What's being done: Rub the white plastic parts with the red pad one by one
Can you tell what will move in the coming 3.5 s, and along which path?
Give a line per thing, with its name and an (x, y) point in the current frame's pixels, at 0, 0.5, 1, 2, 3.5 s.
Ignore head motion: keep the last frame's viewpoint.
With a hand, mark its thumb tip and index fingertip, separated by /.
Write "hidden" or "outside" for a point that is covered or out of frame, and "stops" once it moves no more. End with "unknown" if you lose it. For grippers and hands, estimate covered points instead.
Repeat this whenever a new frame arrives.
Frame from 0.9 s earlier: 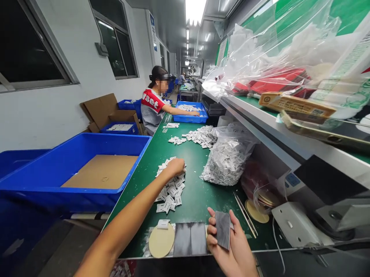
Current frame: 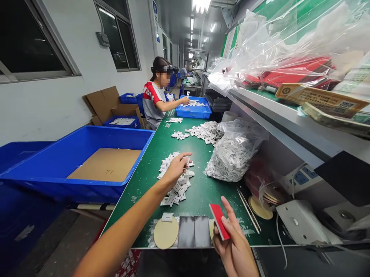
red sanding pad: (219, 222) (210, 234) (204, 203) (204, 237) (206, 207)
small white plastic part: (187, 162) (179, 215) (182, 233) (186, 246) (178, 237)
left hand: (193, 158)/(193, 157) (180, 207)/(184, 201) (185, 226)/(189, 223) (190, 245)/(178, 245) (172, 254)/(170, 256)
right hand: (220, 214)/(221, 200) (215, 233)/(208, 225) (197, 232)/(187, 225) (197, 218)/(198, 206) (195, 229)/(191, 217)

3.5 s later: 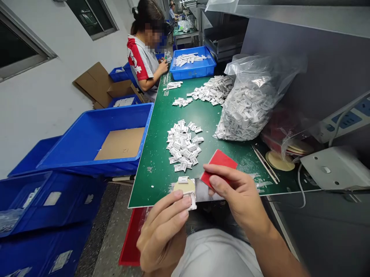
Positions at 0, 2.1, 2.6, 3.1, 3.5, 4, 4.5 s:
red sanding pad: (219, 170) (260, 177) (245, 193) (223, 215) (213, 192) (216, 190) (217, 187)
small white plastic part: (191, 201) (250, 29) hidden hidden hidden hidden hidden
small white plastic part: hidden hidden hidden (197, 176) (193, 181) (192, 182) (195, 192)
left hand: (188, 215)/(185, 218) (248, 26)/(241, 28) (211, 121)/(208, 117) (194, 175)/(200, 169) (193, 182)/(193, 180) (191, 185)/(169, 165) (196, 193)/(172, 189)
right hand: (207, 193)/(201, 183) (265, 174)/(248, 169) unknown

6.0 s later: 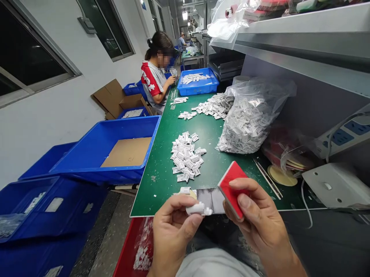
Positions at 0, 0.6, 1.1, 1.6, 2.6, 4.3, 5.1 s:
red sanding pad: (235, 189) (214, 202) (230, 181) (227, 276) (225, 180) (238, 238) (263, 190)
small white plastic part: (198, 209) (197, 207) (196, 205) (194, 204) (192, 212) (209, 224) (227, 78)
left hand: (201, 212)/(190, 202) (203, 216)/(200, 208) (194, 209)/(190, 209) (193, 214)/(193, 214) (193, 213)/(184, 216) (204, 210)/(207, 202) (229, 72)/(230, 71)
right hand: (241, 194)/(230, 190) (204, 186)/(201, 182) (232, 187)/(220, 178) outside (213, 187)/(206, 174) (241, 245)/(220, 240) (265, 198)/(248, 170)

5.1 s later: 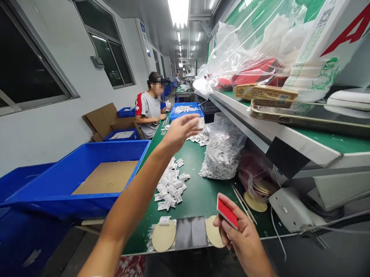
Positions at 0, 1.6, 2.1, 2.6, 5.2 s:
red sanding pad: (228, 213) (198, 216) (193, 207) (171, 212) (180, 222)
small white plastic part: hidden (164, 194) (153, 205) hidden (164, 229)
left hand: (201, 119)/(203, 117) (165, 190)/(165, 187) (152, 200)/(154, 197) unknown
right hand: (226, 219)/(219, 195) (194, 202)/(195, 195) (194, 202)/(192, 199) (174, 215)/(166, 211) (186, 217)/(177, 217)

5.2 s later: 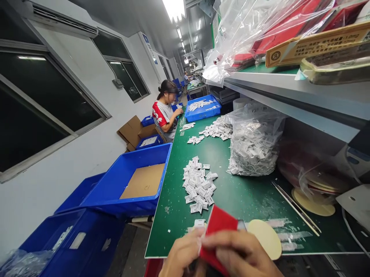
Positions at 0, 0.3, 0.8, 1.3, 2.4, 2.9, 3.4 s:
red sanding pad: (219, 239) (231, 205) (227, 211) (226, 208) (204, 263) (230, 187) (223, 213)
small white plastic part: (201, 245) (207, 242) (207, 249) (199, 255) hidden (197, 240) (199, 239)
left hand: (207, 240)/(205, 241) (205, 245)/(200, 242) (205, 245)/(203, 239) (195, 254)/(194, 250) (198, 246)/(196, 239) (200, 243)/(194, 248) (202, 241)/(194, 236)
right hand: (224, 233)/(213, 230) (221, 213)/(213, 211) (216, 219)/(206, 216) (221, 202)/(209, 198) outside (221, 203)/(211, 191) (214, 228)/(206, 212)

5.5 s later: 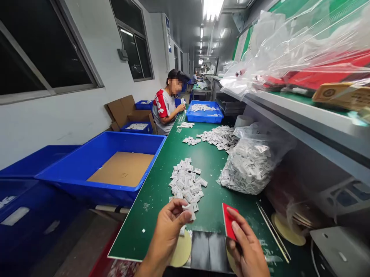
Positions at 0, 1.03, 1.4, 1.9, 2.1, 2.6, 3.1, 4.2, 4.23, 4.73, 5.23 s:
red sanding pad: (231, 222) (206, 218) (213, 229) (223, 216) outside (230, 229) (219, 225) (234, 249) (232, 250) (227, 237) (220, 232)
small white plastic part: (189, 212) (178, 233) (172, 243) (176, 243) (180, 243) (184, 250) (188, 250) (189, 269) (190, 271) outside outside
right hand: (230, 223)/(229, 214) (194, 234)/(189, 220) (211, 231)/(203, 219) (214, 232)/(206, 218) outside/(190, 263) (228, 228)/(220, 212) (207, 247)/(199, 230) (237, 255)/(222, 242) (236, 258)/(222, 243) (210, 249)/(207, 231) (214, 230)/(208, 220)

